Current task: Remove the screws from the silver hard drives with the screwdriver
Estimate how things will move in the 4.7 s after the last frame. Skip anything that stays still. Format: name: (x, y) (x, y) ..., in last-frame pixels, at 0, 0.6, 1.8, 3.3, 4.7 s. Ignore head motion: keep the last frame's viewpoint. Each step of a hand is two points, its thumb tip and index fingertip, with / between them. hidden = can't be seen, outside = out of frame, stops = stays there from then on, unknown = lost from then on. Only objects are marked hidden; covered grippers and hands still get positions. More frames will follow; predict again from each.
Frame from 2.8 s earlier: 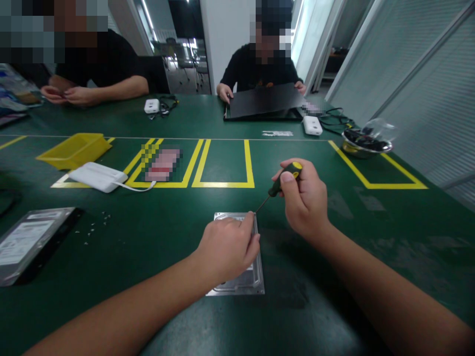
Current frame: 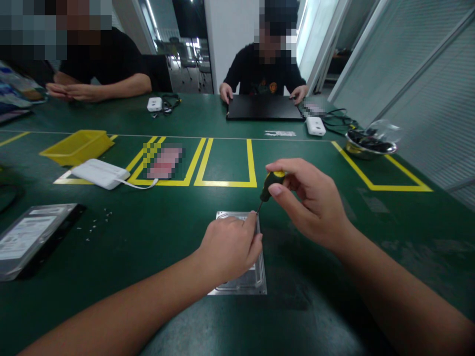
left hand: (259, 234)/(255, 215) (259, 234)/(255, 224) stops
right hand: (272, 189)/(266, 171) (276, 185)/(265, 169) (283, 182)/(269, 172) (285, 183)/(268, 170) (272, 180)/(266, 163)

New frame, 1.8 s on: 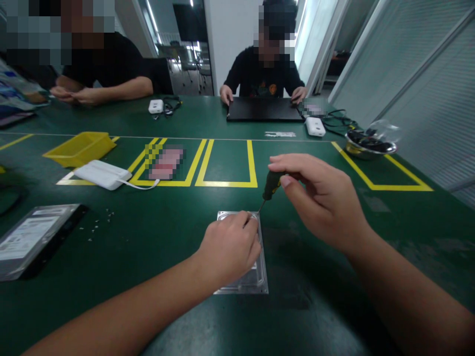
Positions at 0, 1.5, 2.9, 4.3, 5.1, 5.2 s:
right hand: (283, 181)/(270, 170) (286, 181)/(269, 168) (273, 179)/(267, 162) (277, 178)/(266, 167) (285, 173)/(266, 169) (285, 174)/(265, 169)

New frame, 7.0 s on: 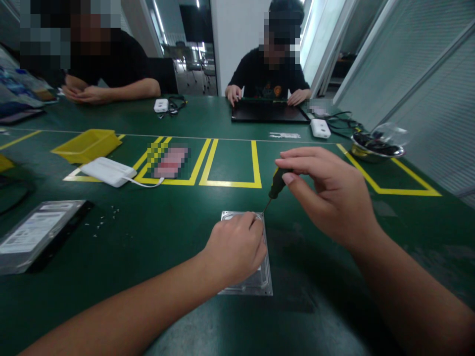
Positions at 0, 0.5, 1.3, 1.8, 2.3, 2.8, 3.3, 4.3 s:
black and yellow screwdriver: (275, 188) (274, 188) (278, 190) (277, 189) (278, 187) (276, 188) (276, 190) (305, 189)
right hand: (290, 176)/(275, 165) (295, 178)/(273, 165) (273, 176)/(293, 173) (283, 176)/(288, 171) (293, 176)/(285, 159) (295, 176)/(277, 164) (280, 178)/(279, 168) (305, 195)/(305, 179)

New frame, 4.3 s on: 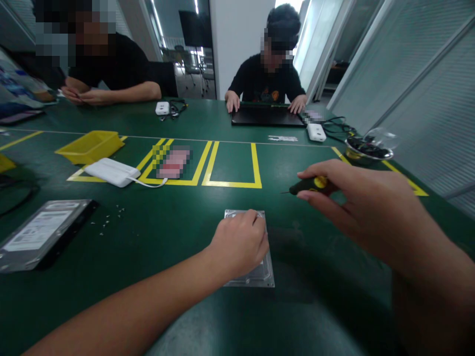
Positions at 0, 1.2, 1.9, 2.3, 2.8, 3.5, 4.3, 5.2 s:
black and yellow screwdriver: (304, 186) (302, 211) (306, 214) (305, 212) (308, 217) stops
left hand: (266, 232)/(262, 225) (269, 238)/(267, 220) (270, 236)/(267, 220) (270, 231)/(267, 216) (269, 236)/(267, 218) (270, 236)/(271, 216) (69, 235)/(73, 224) unknown
right hand: (305, 191)/(304, 177) (302, 227)/(299, 222) (305, 231)/(303, 227) (304, 229)/(304, 221) (279, 236)/(275, 229) (262, 263)/(259, 225) (252, 269)/(245, 250) (253, 269)/(245, 250)

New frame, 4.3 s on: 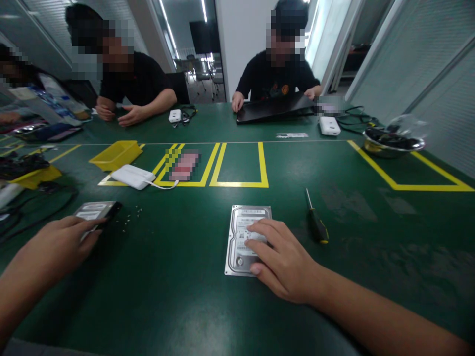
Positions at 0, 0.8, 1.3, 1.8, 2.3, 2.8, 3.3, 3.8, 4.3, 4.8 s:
right hand: (253, 267)/(246, 248) (253, 268)/(247, 248) (252, 271)/(247, 253) (252, 273)/(246, 254) (250, 274)/(245, 256) (251, 276)/(246, 257) (250, 275)/(247, 258) (250, 274)/(245, 258) stops

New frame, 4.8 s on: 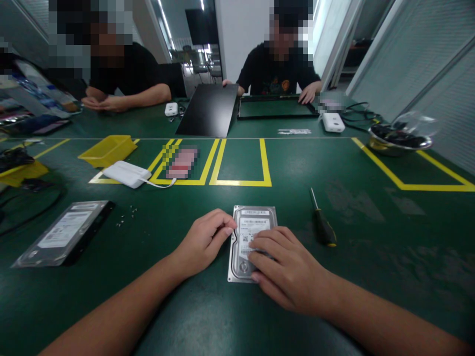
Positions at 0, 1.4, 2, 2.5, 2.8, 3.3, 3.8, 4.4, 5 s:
small silver screw: (235, 230) (234, 240) (233, 240) (233, 240) (233, 241) (233, 240) hidden hidden hidden
left hand: (231, 227)/(235, 231) (234, 237)/(236, 242) stops
right hand: (257, 275)/(248, 262) (257, 275)/(249, 261) (257, 275)/(248, 261) (257, 276)/(249, 263) (257, 274)/(247, 260) (257, 275)/(248, 262) (257, 275)/(247, 261) (258, 276)/(253, 263) (306, 222)/(313, 227)

